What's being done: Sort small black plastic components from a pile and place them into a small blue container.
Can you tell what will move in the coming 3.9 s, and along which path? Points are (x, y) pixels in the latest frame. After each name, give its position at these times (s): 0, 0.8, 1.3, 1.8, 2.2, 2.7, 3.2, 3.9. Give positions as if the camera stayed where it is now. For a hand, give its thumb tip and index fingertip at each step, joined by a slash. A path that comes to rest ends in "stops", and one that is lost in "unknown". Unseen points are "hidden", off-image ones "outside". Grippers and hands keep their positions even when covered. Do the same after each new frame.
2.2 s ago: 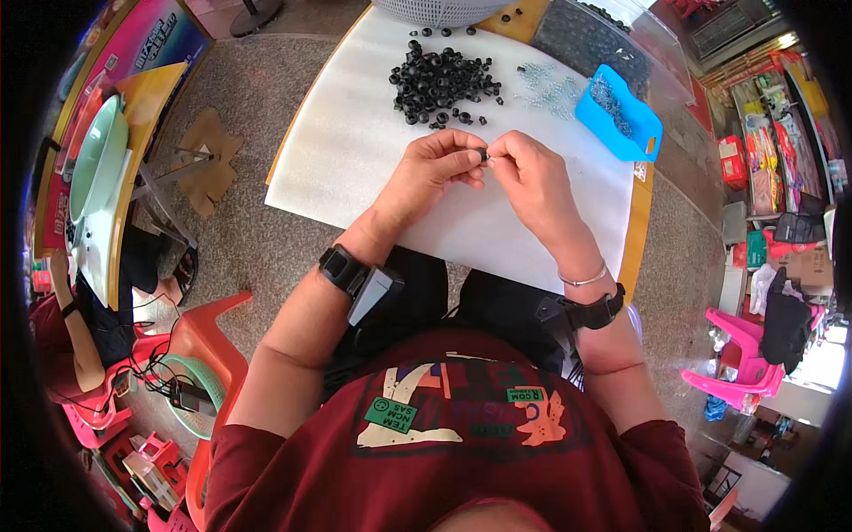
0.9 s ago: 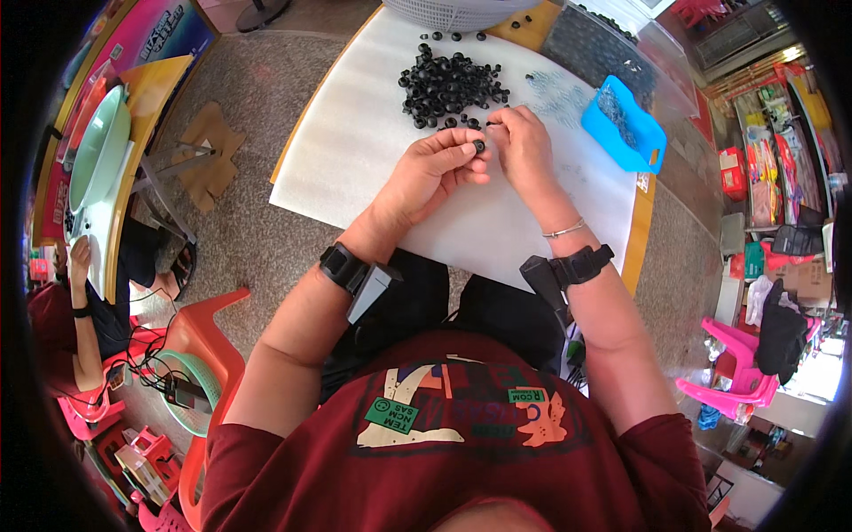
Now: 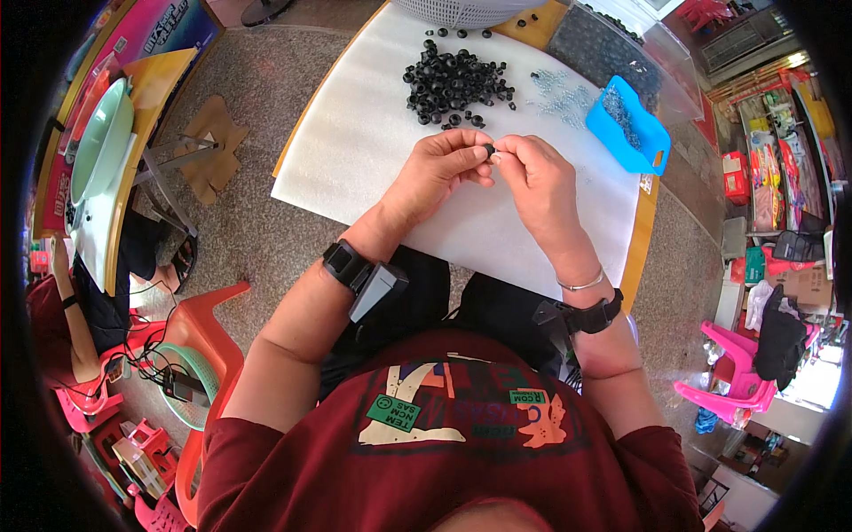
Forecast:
right hand: (503, 157)/(502, 147) (498, 169)/(498, 163) (500, 167)/(501, 160) (494, 170)/(497, 156) (610, 75)/(615, 71) (507, 115)/(509, 103) (497, 146)/(491, 131) (504, 158)/(508, 150)

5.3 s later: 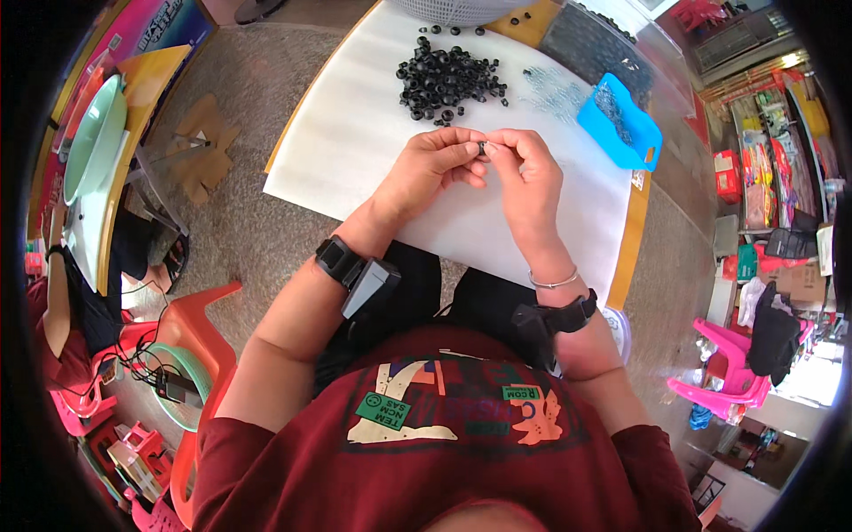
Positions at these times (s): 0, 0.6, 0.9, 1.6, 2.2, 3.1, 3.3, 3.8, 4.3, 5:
right hand: (496, 146)/(495, 140) (520, 152)/(519, 137) (508, 151)/(506, 140) (500, 151)/(497, 145) (499, 159)/(499, 155) (500, 167)/(501, 159) (496, 163)/(496, 152) (495, 162)/(489, 148) (494, 155)/(489, 146) (483, 163)/(483, 151)

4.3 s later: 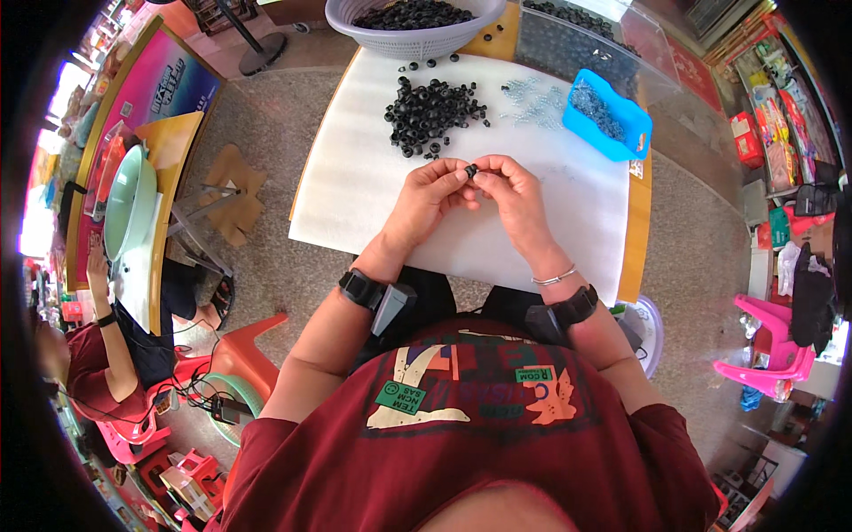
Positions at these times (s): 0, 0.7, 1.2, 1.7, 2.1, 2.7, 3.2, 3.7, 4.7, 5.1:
pile of black plastic parts: (431, 113) (431, 113) (431, 113) (431, 113) (441, 109) (443, 105) (445, 114) (446, 125) stops
left hand: (460, 170)/(472, 169) (460, 174)/(470, 172) (472, 181)/(482, 176) (466, 164)/(479, 163) (421, 107)/(412, 87) (462, 149)/(466, 123) (464, 176)/(474, 143) (449, 188)/(433, 131) (446, 188)/(441, 175) (479, 218)/(477, 215)
right hand: (481, 176)/(476, 169) (474, 184)/(473, 174) (492, 184)/(487, 171) (643, 44)/(649, 34) (545, 161)/(545, 158) (514, 191)/(513, 190) (513, 193)/(511, 191) (511, 193)/(511, 188) (512, 193)/(509, 188) (499, 176)/(501, 166)

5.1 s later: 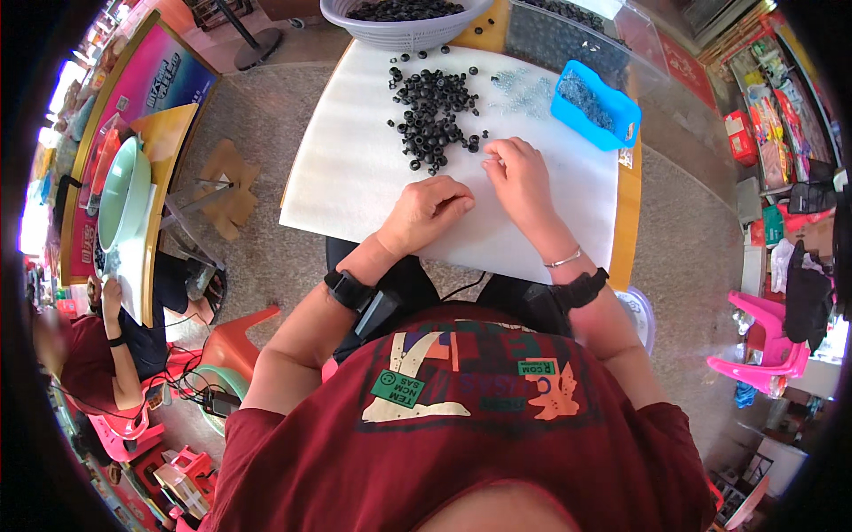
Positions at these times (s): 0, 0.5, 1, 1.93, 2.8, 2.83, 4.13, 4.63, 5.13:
black plastic cap: (473, 148) (477, 152) (468, 165) (468, 170) (476, 172) (475, 170) (471, 167) (472, 173) (473, 175)
small black plastic plunger: (485, 134) (485, 134) (485, 134) (485, 134) (485, 134) (485, 134) (476, 165) hidden hidden
left hand: (468, 204)/(467, 201) (456, 169)/(462, 165) (458, 165)/(473, 160) (460, 170)/(474, 163) (469, 172)/(481, 165) (468, 171)/(481, 164) (463, 164)/(477, 163) (467, 168)/(481, 166) (467, 167)/(484, 170)
right hand: (489, 164)/(490, 154) (479, 157)/(481, 153) (512, 160)/(512, 162) (530, 164)/(532, 161) (489, 166)/(491, 169) (491, 162)/(494, 163) (485, 166)/(477, 159) (482, 175)/(476, 162) (481, 179)/(477, 165)

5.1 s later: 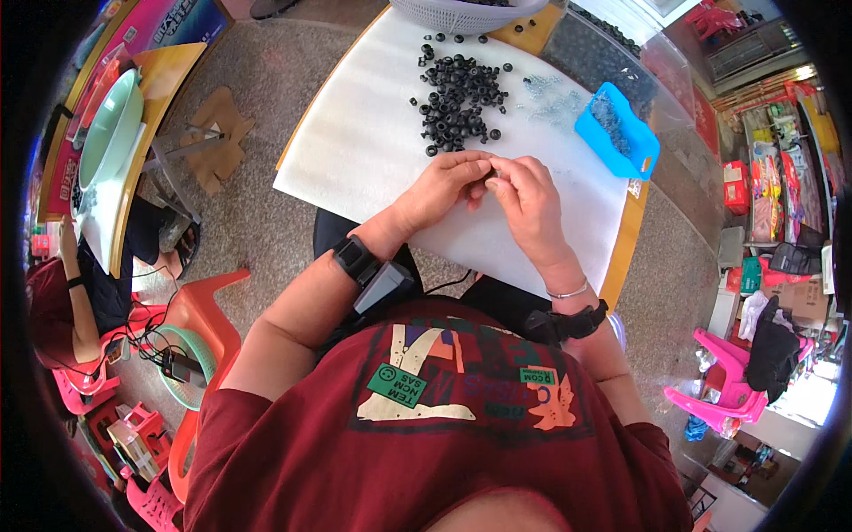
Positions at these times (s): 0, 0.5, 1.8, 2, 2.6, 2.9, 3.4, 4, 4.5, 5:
black plastic cap: (495, 133) (495, 133) (507, 137) (498, 163) (490, 168) (489, 169) (492, 169) (495, 182) (491, 174) (484, 159)
small black plastic plunger: hidden hidden hidden hidden hidden hidden hidden hidden (484, 140) (502, 150)
left hand: (485, 165)/(500, 170) (481, 164)/(495, 158) (483, 165)/(496, 164) (483, 161)/(494, 157) (479, 168)/(491, 160) (478, 170)/(489, 161) (481, 167)/(493, 160) (491, 183)/(502, 179) (482, 173)/(494, 168) (477, 160)/(489, 153)
right hand: (498, 180)/(497, 166) (498, 181)/(500, 166) (506, 150)/(504, 132) (502, 172)/(499, 152) (553, 189)/(554, 178) (568, 191)/(570, 182) (541, 171)/(543, 166) (505, 183)/(512, 186) (490, 142)/(497, 137) (506, 156)/(501, 146)

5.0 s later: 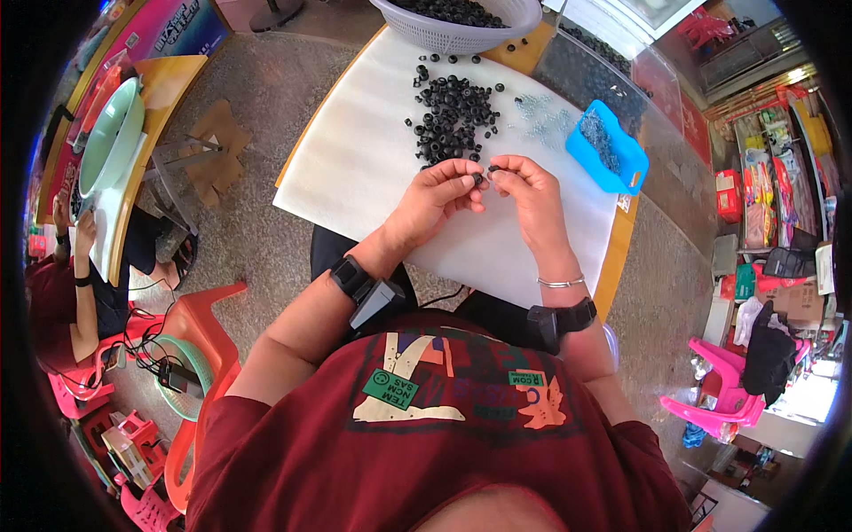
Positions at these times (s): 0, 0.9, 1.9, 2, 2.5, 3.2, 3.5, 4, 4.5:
black plastic cap: (477, 178) (481, 185) (472, 181) (472, 180) (527, 158) hidden hidden hidden hidden
small black plastic plunger: (494, 169) (487, 185) hidden hidden hidden hidden hidden hidden hidden
black plastic cap: hidden hidden hidden hidden hidden (476, 158) (483, 153) (483, 184) (475, 184)
left hand: (470, 178)/(482, 172) (476, 183)/(487, 181) (466, 176)/(480, 181) (465, 177)/(480, 181) (473, 186)/(484, 170) (482, 193)/(492, 199) (477, 185)/(489, 186) (473, 182)/(483, 180) (467, 183)/(473, 180)
right hand: (498, 174)/(493, 165) (494, 193)/(496, 184) (493, 201)/(496, 194) (494, 201)/(496, 194) (524, 168)/(527, 158) (483, 163)/(487, 153) (484, 163)/(488, 150) (488, 193)/(485, 179) (491, 200)/(495, 195)

